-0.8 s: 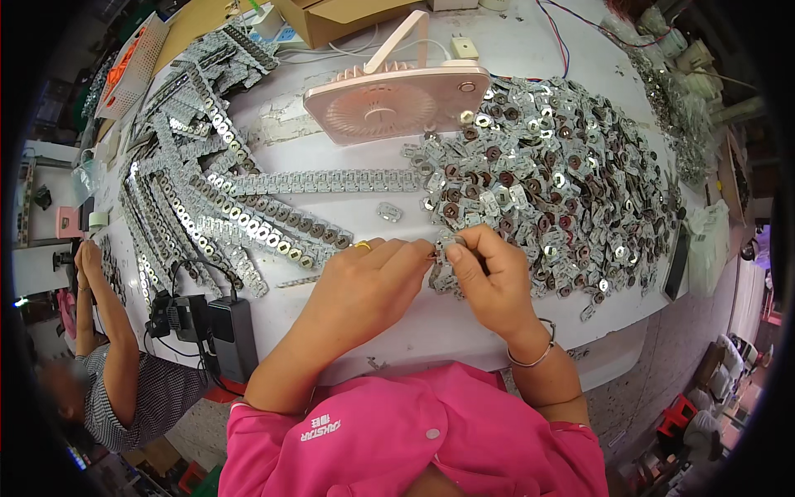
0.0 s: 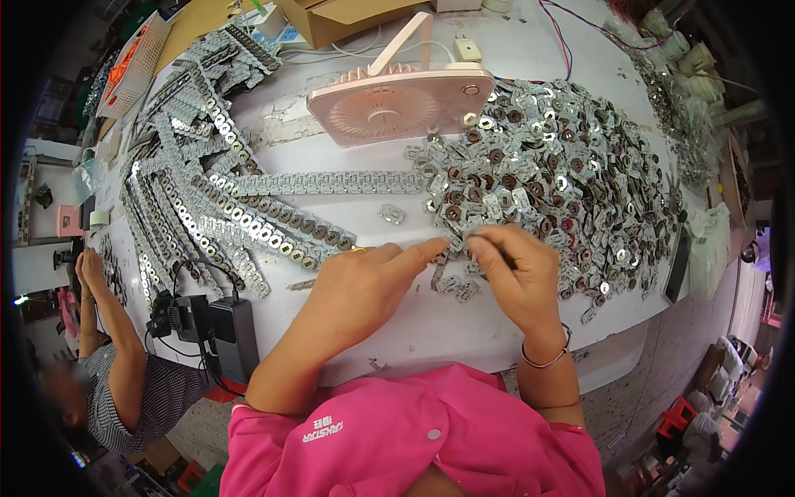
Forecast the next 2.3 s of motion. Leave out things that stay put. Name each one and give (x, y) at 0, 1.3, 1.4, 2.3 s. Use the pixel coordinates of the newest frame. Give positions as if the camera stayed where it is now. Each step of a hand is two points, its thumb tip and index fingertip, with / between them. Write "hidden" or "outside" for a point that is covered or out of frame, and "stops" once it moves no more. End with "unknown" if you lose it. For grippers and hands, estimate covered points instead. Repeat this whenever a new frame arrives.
grey strip of metal parts: (447, 248) (442, 252) (442, 253) (426, 278)
left hand: (411, 272)/(428, 243) (422, 271)/(425, 253) (424, 267)/(425, 252) (416, 289)/(407, 282)
right hand: (473, 245)/(477, 239) (455, 253)/(456, 260) (455, 251)/(459, 258) (449, 280)/(447, 281)

